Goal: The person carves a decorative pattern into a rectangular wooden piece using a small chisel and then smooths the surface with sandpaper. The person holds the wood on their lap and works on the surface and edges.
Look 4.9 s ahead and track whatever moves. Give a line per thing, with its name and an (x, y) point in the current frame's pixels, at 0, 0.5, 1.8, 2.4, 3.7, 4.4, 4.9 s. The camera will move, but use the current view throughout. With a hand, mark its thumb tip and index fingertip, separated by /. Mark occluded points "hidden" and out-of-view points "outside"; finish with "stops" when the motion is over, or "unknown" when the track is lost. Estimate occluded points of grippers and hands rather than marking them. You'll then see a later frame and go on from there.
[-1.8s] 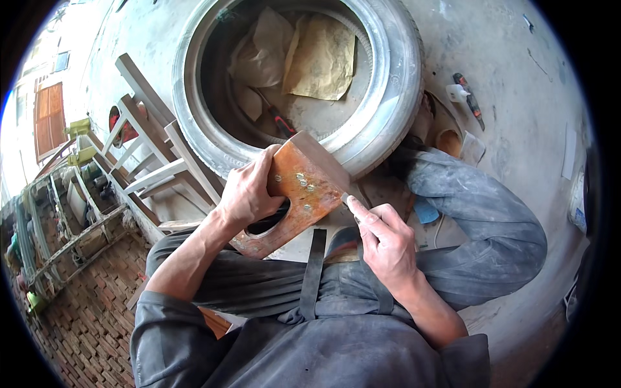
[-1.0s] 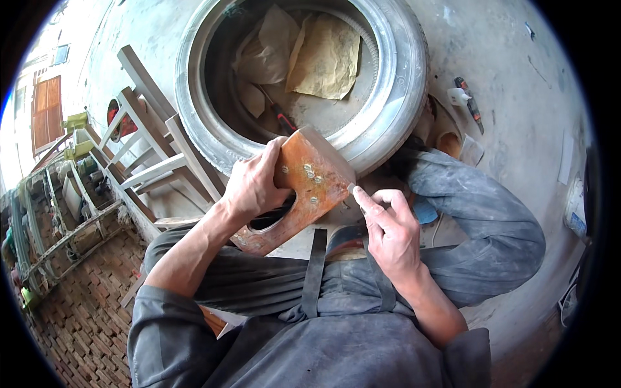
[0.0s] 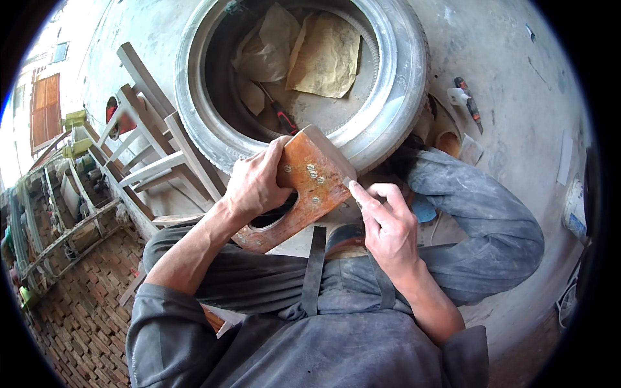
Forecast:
small yellow-handled chisel: (357, 198) (355, 194) (348, 183) (360, 187) (353, 178) (352, 166) (350, 163)
right hand: (365, 209)/(354, 185) (362, 199)/(348, 177) (359, 206)/(348, 181) (353, 197)/(343, 171) (351, 188)/(337, 162) (345, 178)/(332, 153) (341, 173)/(328, 148)

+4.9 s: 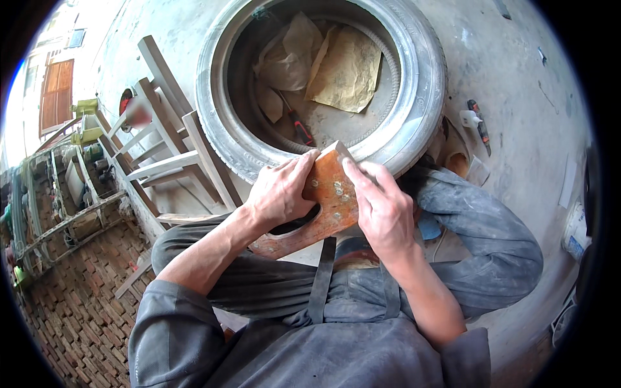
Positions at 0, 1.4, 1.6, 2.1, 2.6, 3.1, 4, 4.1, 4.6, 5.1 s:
reddish-brown wooden box with oval opening: (322, 203) (334, 207) (334, 211) (338, 210) (332, 209) stops
small yellow-handled chisel: (367, 178) (374, 177) (372, 181) (392, 155) (388, 185) (376, 195) (376, 189) (379, 198) (375, 190) (372, 180)
left hand: (310, 195)/(317, 151) (320, 214)/(327, 167) (323, 216)/(330, 169) (323, 217)/(331, 171) (314, 205)/(327, 158) (312, 201)/(326, 158) stops
right hand: (357, 186)/(348, 161) (356, 182)/(357, 171) (360, 185)/(360, 174) (373, 163)/(380, 165) (365, 190)/(373, 179) (375, 209)/(366, 182) (373, 203)/(362, 175) (374, 206)/(363, 178) (372, 203)/(362, 174) (369, 197)/(358, 167)

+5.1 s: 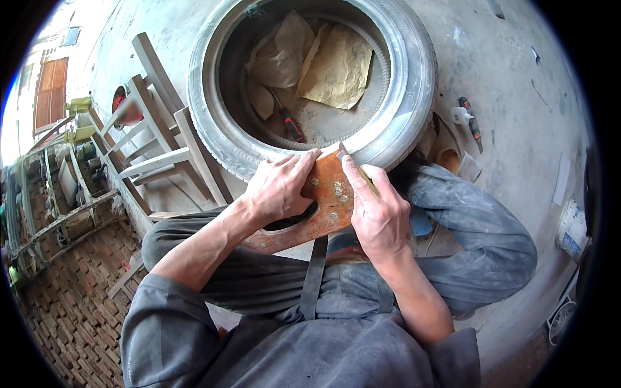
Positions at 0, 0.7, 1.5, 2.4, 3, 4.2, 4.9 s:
small yellow-handled chisel: (362, 175) (366, 188) (368, 185) (370, 192) (371, 193) (373, 201) (370, 188)
right hand: (359, 192)/(347, 162) (362, 198)/(352, 170) (365, 201)/(355, 172) (368, 207)/(358, 180) (371, 208)/(358, 180) (368, 207)/(358, 179) (369, 203)/(357, 173)

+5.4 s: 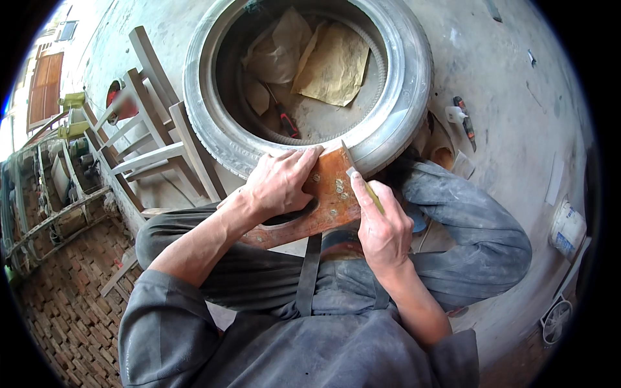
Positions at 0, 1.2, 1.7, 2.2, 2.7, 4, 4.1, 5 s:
small yellow-handled chisel: (369, 191) (368, 187) (367, 187) (361, 166) (380, 209) (373, 197) (380, 212) (382, 224)
right hand: (364, 198)/(352, 168) (367, 197)/(353, 167) (367, 198)/(353, 167) (363, 187)/(347, 152) (375, 219)/(366, 193) (371, 213)/(362, 185) (374, 217)/(365, 191) (375, 229)/(370, 204)

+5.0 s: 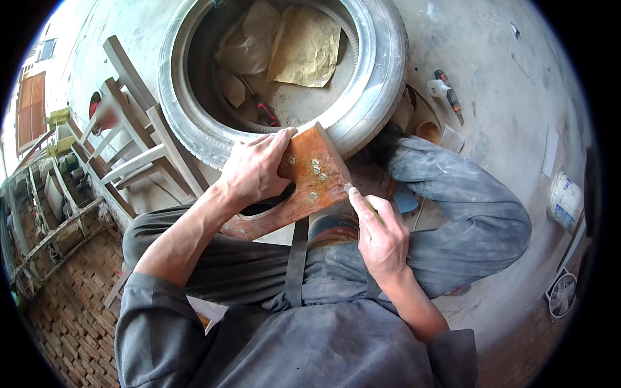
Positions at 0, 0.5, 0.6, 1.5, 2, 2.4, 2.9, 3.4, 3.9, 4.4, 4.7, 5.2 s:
reddish-brown wooden box with oval opening: (302, 184) (299, 182) (299, 182) (300, 180) (311, 195) (326, 231) (329, 222) (299, 182) (309, 178) stops
small yellow-handled chisel: (367, 205) (359, 189) (362, 198) (339, 189) (409, 229) (382, 262) (384, 234) (359, 193) (367, 198) (363, 196) (372, 195) (369, 192)
left hand: (284, 172)/(293, 132) (280, 171)/(292, 130) (279, 171)/(292, 130) (282, 171)/(293, 131) (287, 200)/(275, 153) (307, 230)/(295, 197) (305, 223)/(297, 191) (277, 201)/(259, 163) (287, 200)/(268, 161) (290, 206)/(266, 161) stops
right hand: (361, 211)/(351, 185) (357, 203)/(346, 175) (359, 205)/(349, 178) (343, 195)/(345, 170) (372, 244)/(389, 196) (341, 293)/(383, 211) (343, 270)/(375, 199) (357, 206)/(352, 172) (375, 209)/(360, 183) (369, 205)/(351, 182) (374, 207)/(353, 183) (369, 203)/(346, 181)

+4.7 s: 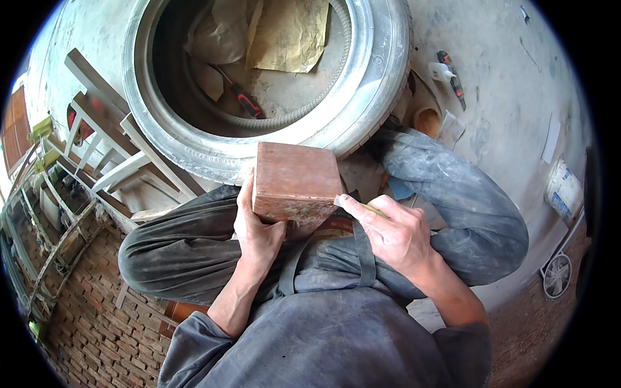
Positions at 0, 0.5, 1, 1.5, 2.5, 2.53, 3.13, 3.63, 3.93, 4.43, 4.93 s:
small yellow-handled chisel: (365, 209) (361, 207) (347, 206) (347, 206) (325, 201) (330, 203) (317, 201) (353, 212) (332, 206) (378, 199) (379, 198)
left hand: (280, 211)/(250, 172) (281, 209)/(253, 173) (284, 208)/(253, 173) (284, 207)/(254, 172) (288, 209)/(259, 169) (289, 208)/(259, 169) (285, 207)/(260, 168) (285, 207)/(260, 168) (287, 209)/(261, 169) (284, 196)/(268, 145) (283, 188)/(268, 133)
right hand: (367, 218)/(344, 200) (362, 215)/(337, 199) (353, 214)/(325, 197) (352, 215)/(324, 198) (333, 214)/(304, 192) (335, 214)/(306, 193) (325, 212)/(294, 191) (356, 215)/(340, 195) (340, 215)/(318, 194) (379, 205)/(364, 183) (377, 203)/(361, 185)

